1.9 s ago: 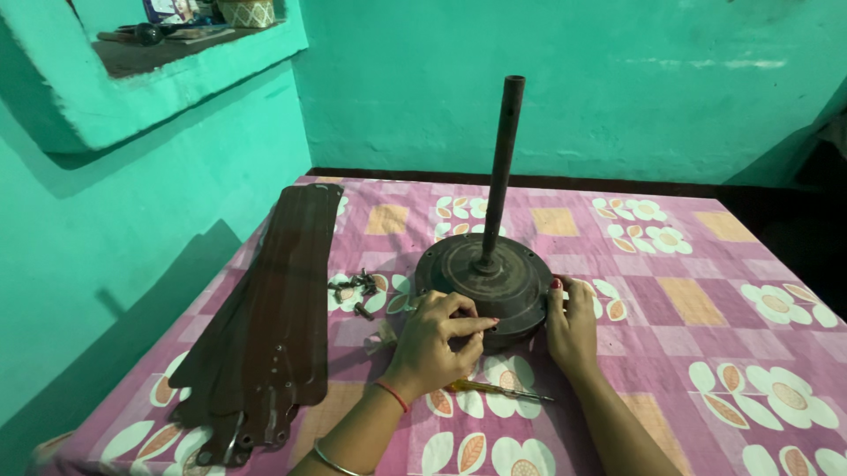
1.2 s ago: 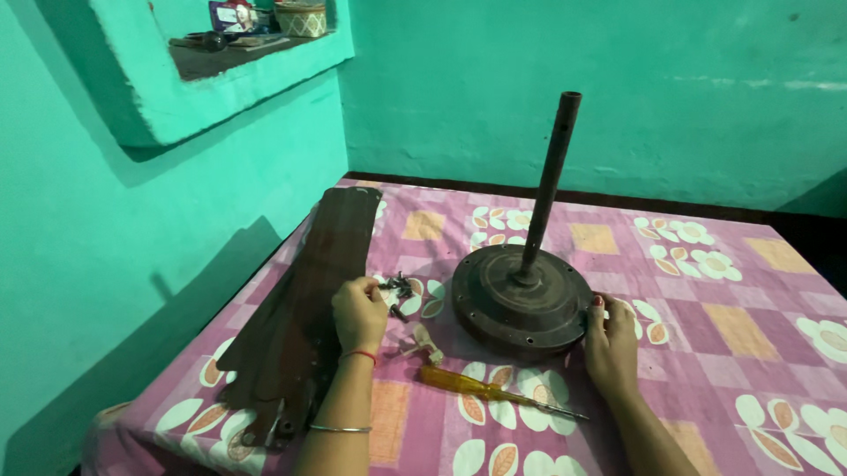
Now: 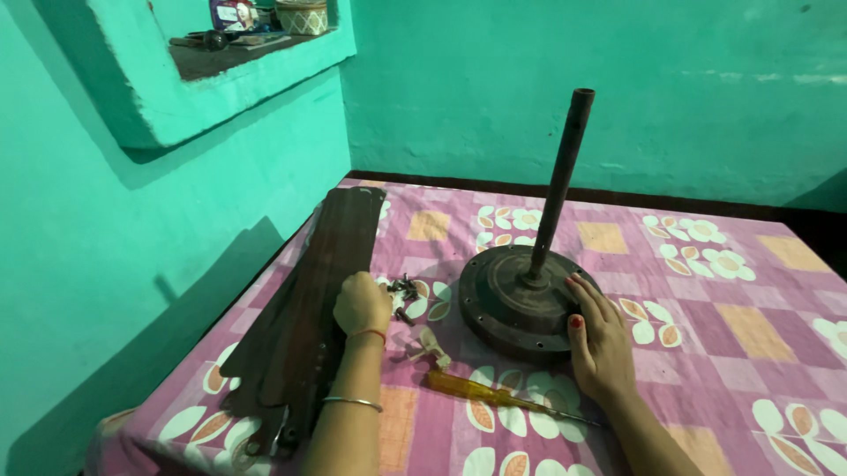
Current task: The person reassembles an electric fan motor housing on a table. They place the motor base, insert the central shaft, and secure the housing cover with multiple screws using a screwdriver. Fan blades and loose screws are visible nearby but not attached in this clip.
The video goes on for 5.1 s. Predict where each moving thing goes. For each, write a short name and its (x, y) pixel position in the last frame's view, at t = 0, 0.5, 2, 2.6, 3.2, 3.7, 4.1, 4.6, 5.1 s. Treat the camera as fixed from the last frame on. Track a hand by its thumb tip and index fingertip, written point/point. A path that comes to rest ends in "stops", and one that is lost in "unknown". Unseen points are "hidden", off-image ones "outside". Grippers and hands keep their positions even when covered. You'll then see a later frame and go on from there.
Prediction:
yellow-handled screwdriver: (500, 397) (500, 397) (500, 397) (500, 397) (515, 397) (506, 357) (495, 284) (540, 266) (566, 264)
small dark screw: hidden (381, 277) (546, 330) (546, 329) (535, 336) stops
left hand: (382, 285)/(373, 288) (382, 274)/(379, 271) (545, 333)/(545, 323) (544, 332)/(544, 324) (474, 406)/(478, 375) (476, 357)/(479, 338) (465, 263)/(461, 237) (529, 250)/(497, 204) (564, 248)/(539, 195)
right hand: (575, 314)/(572, 279) (578, 311)/(570, 280) (582, 306)/(579, 282) (583, 306)/(579, 283) (568, 322)/(572, 300) (545, 358)/(538, 337) (546, 355)/(538, 336) (536, 351)/(539, 337) (536, 350)/(540, 336)

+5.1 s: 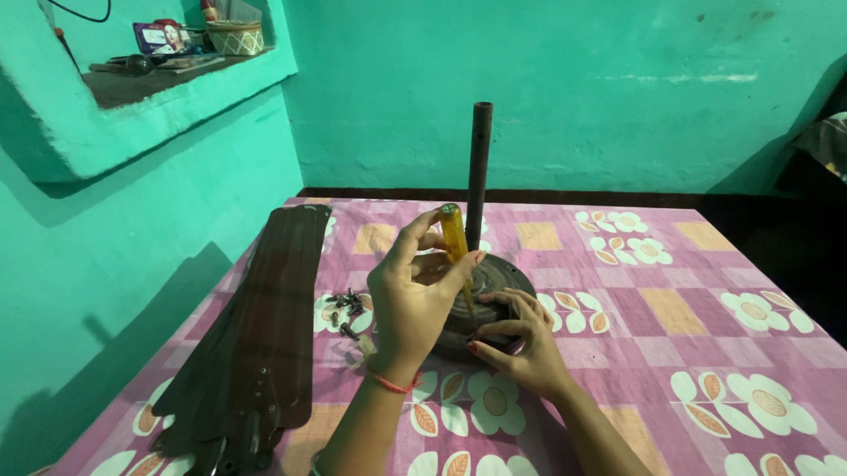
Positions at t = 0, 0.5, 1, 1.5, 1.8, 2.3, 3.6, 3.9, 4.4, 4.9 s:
yellow-handled screwdriver: (463, 272) (484, 259) (497, 261) (493, 257) (486, 251) (492, 238) (490, 259) (486, 260) (480, 261) (491, 231)
left hand: (476, 255)/(447, 207) (510, 254)/(492, 193) (514, 253)/(519, 189) (511, 255)/(520, 186) (505, 241)/(507, 179) (510, 239)/(506, 191) (513, 217)/(521, 178) (510, 215)/(507, 186) (503, 222)/(505, 180) (516, 222)/(516, 179)

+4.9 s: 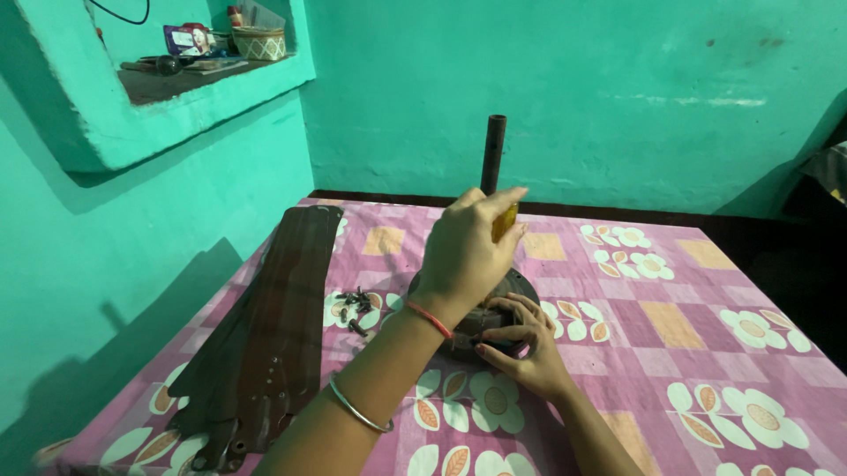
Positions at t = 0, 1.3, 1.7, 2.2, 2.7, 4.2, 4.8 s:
yellow-handled screwdriver: (499, 234) (504, 243) (492, 250) (496, 248) (493, 245) (449, 263) (474, 382)
left hand: (523, 227)/(525, 187) (520, 236)/(525, 188) (510, 242)/(511, 182) (512, 243)/(517, 194) (515, 239)/(519, 187) (455, 235)/(427, 185) (450, 356)/(432, 342)
right hand: (480, 355)/(480, 340) (481, 355)/(481, 340) (499, 329)/(504, 299) (500, 321)/(549, 294) (498, 319)/(537, 292) (515, 321)/(550, 290) (546, 312)/(529, 308)

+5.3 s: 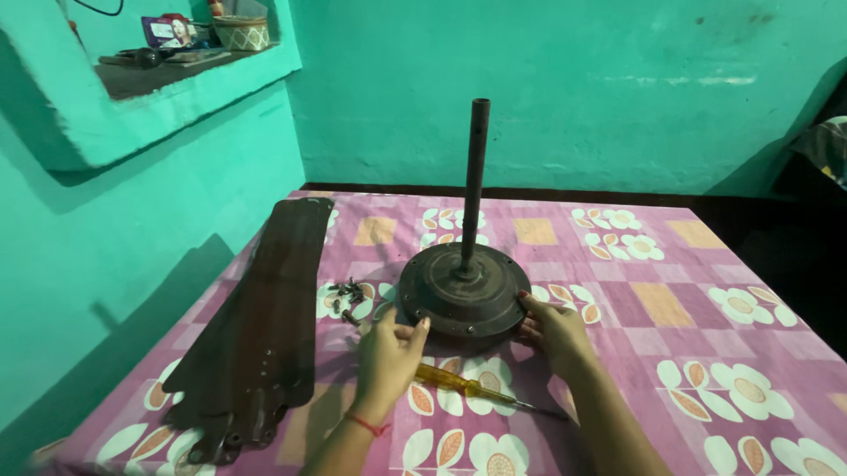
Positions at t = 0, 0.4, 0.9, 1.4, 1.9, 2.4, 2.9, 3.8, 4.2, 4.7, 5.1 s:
left hand: (425, 324)/(399, 312) (429, 311)/(432, 309) (435, 318)/(433, 318) (412, 307)/(415, 314) (427, 306)/(428, 311) (436, 316)/(437, 319) (438, 318)/(440, 323) (423, 306)/(426, 311) (437, 316)/(436, 318) (432, 314)/(413, 295) (329, 290)/(328, 283)
right hand: (527, 296)/(519, 306) (526, 303)/(521, 312) (521, 315)/(515, 319) (506, 326)/(499, 335) (502, 326)/(497, 341) (508, 319)/(504, 336) (517, 315)/(507, 332) (516, 322)/(510, 334) (513, 317)/(506, 327) (507, 307)/(547, 297) (419, 309)/(414, 294)

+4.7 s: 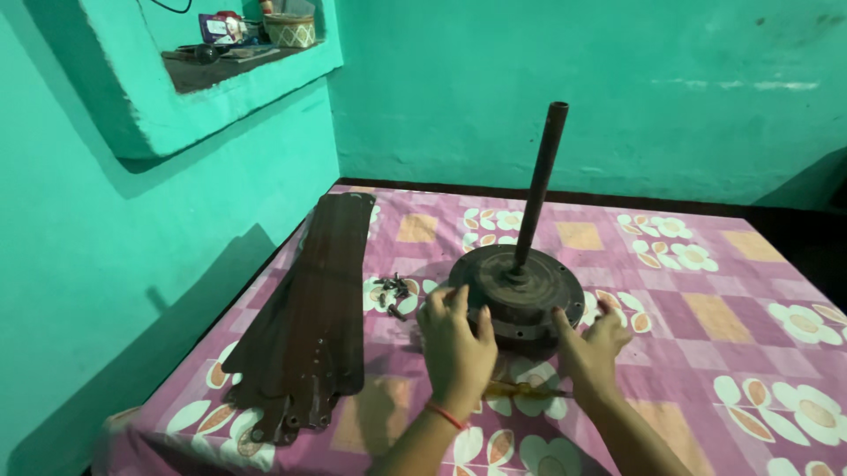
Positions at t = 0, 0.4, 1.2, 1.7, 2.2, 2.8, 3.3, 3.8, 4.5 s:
left hand: (483, 315)/(465, 295) (376, 285)/(375, 278) (379, 290)/(375, 290) (390, 289)/(388, 287) (441, 274)/(443, 274) (519, 326)/(517, 320) (489, 330)/(519, 333) (490, 336)/(526, 332) (469, 308)/(503, 299)
right hand: (557, 313)/(598, 305) (471, 310)/(466, 294) (445, 317)/(443, 306) (450, 321)/(446, 309) (535, 286)/(535, 276) (566, 294)/(569, 279) stops

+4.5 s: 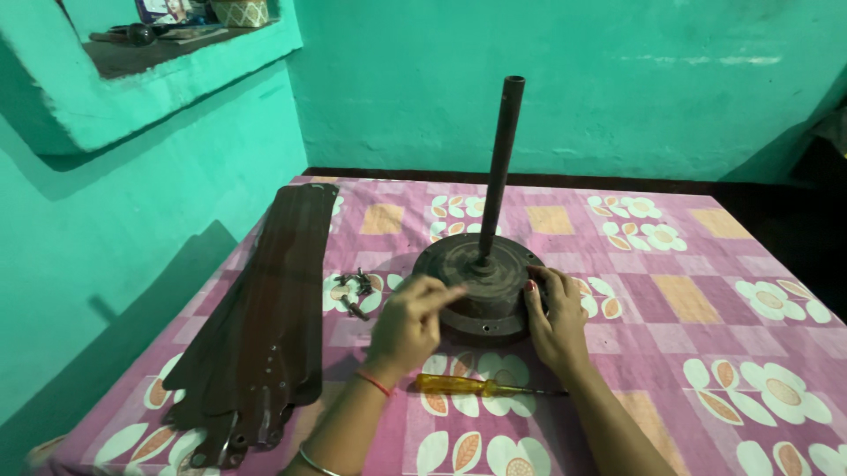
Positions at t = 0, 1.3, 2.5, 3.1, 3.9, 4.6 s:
small dark screw: hidden (373, 274) (489, 316) stops
left hand: (430, 303)/(465, 291) (376, 275)/(371, 270) (489, 317)/(488, 307) (489, 321)/(490, 313) stops
right hand: (530, 286)/(533, 268) (536, 286)/(548, 268) stops

